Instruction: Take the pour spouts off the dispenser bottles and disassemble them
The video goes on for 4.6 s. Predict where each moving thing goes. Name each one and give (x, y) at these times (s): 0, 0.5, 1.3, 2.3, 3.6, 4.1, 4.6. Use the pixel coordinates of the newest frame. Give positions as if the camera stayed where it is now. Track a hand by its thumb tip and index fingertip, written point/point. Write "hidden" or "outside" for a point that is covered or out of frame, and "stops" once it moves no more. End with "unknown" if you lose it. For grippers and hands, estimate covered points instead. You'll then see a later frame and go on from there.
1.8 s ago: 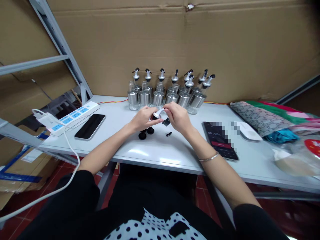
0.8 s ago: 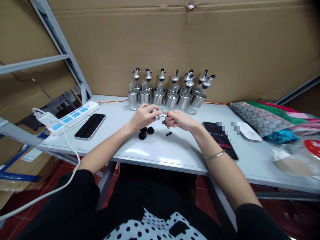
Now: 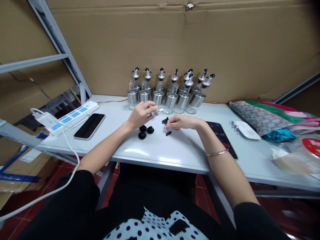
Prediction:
left hand: (158, 114)/(157, 110) (158, 115)/(157, 111) (158, 115)/(158, 112) (159, 116)/(158, 109) (161, 119)/(162, 108) stops
right hand: (165, 128)/(169, 131) (167, 130)/(169, 132) (163, 129)/(170, 130) (158, 109)/(163, 113) (161, 105)/(165, 119) (161, 107)/(164, 117) (161, 110)/(164, 116)

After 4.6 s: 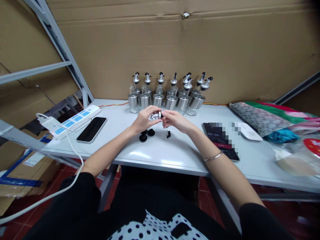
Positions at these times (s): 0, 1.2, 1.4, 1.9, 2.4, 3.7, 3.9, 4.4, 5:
silver pour spout body: (156, 116) (154, 114) (153, 114) (155, 115) (154, 114) (154, 116) (153, 114) (152, 113) (151, 112)
left hand: (162, 121)/(162, 111) (160, 122)/(159, 112) (159, 121)/(158, 112) (160, 119)/(160, 112) (159, 120)/(158, 112) (159, 121)/(159, 114) (158, 120)/(158, 111) (157, 119)/(157, 113) (156, 116)/(156, 113)
right hand: (161, 112)/(164, 119) (159, 117)/(163, 120) (158, 117)/(159, 117) (160, 114)/(161, 114) (160, 116)/(160, 115) (158, 115)/(160, 114) (159, 115)/(159, 114) (160, 116)/(154, 115) (159, 116)/(156, 111)

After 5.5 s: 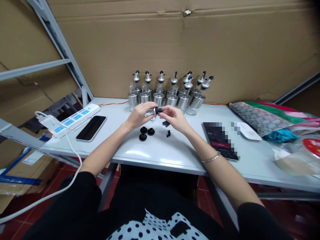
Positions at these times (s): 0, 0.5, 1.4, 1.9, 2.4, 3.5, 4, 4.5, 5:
silver pour spout body: (152, 111) (153, 110) (152, 117) stops
black spout stopper: (159, 110) (160, 111) (156, 128) stops
left hand: (156, 115)/(158, 108) (158, 115)/(158, 106) (150, 119)/(150, 113) (135, 90)/(130, 78) (139, 89)/(140, 82) (159, 94)/(162, 83) (160, 96)/(166, 93) (152, 101)/(150, 86) (150, 101)/(149, 89)
right hand: (159, 114)/(160, 112) (162, 113)/(162, 109) (160, 128)/(153, 127) (159, 130)/(154, 130) (157, 126)/(153, 124) (158, 123)/(154, 122) (168, 111)/(166, 100) (169, 114)/(165, 104) (175, 108)/(169, 103)

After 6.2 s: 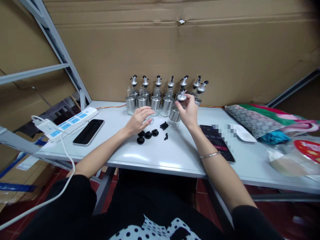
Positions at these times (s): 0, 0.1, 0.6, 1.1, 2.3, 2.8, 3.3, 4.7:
steel-sleeved glass bottle: (175, 114) (175, 114) (176, 116) (174, 117) (179, 107) (182, 107) (177, 110) (179, 105)
silver and black pour spout: (182, 97) (181, 97) (157, 112) (157, 114) (158, 120) (156, 121) (156, 118) (149, 114)
left hand: (150, 119)/(154, 113) (147, 116)/(151, 110) (153, 122)/(152, 108) (157, 117)/(156, 109) (163, 123)/(154, 120) (165, 121)/(156, 127) (163, 119)/(157, 121) (153, 118)/(150, 111)
right hand: (176, 103)/(182, 95) (176, 103)/(181, 95) (160, 116)/(155, 106) (157, 119)/(156, 105) (170, 109)/(163, 108) (170, 109)/(165, 108) (166, 113)/(166, 106) (180, 112)/(178, 106)

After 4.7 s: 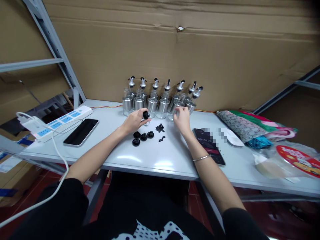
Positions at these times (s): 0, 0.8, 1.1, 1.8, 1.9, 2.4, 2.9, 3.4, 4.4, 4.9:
silver and black pour spout: (146, 115) (146, 116) (146, 116) (147, 116) (147, 116) (147, 116) (146, 117) (147, 116) (146, 117) (139, 109)
left hand: (150, 120)/(147, 113) (150, 120)/(148, 114) (150, 120)/(148, 114) (150, 121)/(148, 115) (150, 121)/(148, 115) (150, 121)/(148, 115) (150, 121)/(148, 115) (150, 121)/(148, 115) (150, 122)/(148, 116) (144, 113)/(141, 107)
right hand: (176, 115)/(174, 109) (165, 131)/(166, 134) (169, 132)/(168, 132) (168, 138)/(168, 137) (168, 139)/(168, 137) (164, 138)/(168, 138) (167, 140)/(167, 139) (168, 137)/(165, 135) (161, 143)/(160, 142) (163, 135)/(163, 134)

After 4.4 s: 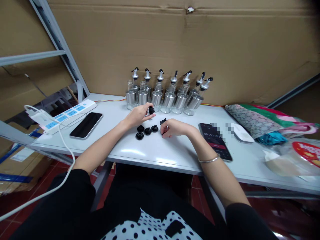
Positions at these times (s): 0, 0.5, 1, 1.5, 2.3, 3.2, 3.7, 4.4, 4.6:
silver and black pour spout: (150, 110) (143, 103) (149, 102) (156, 111) (153, 112) (155, 116) (158, 118) stops
small black spout cap: (163, 135) (169, 131) stops
left hand: (154, 115)/(152, 109) (148, 107)/(144, 100) (148, 99)/(154, 100) (156, 108)/(160, 107) (157, 113)/(153, 109) (159, 118)/(155, 119) (163, 118)/(158, 124) (162, 121)/(158, 125) (159, 121)/(158, 122)
right hand: (165, 137)/(164, 136) (167, 129)/(167, 128) (158, 116)/(159, 116) (155, 119)/(155, 110) (155, 117)/(158, 109) (159, 118)/(158, 115) (157, 117)/(162, 119) (166, 110)/(165, 118) (174, 101)/(173, 112)

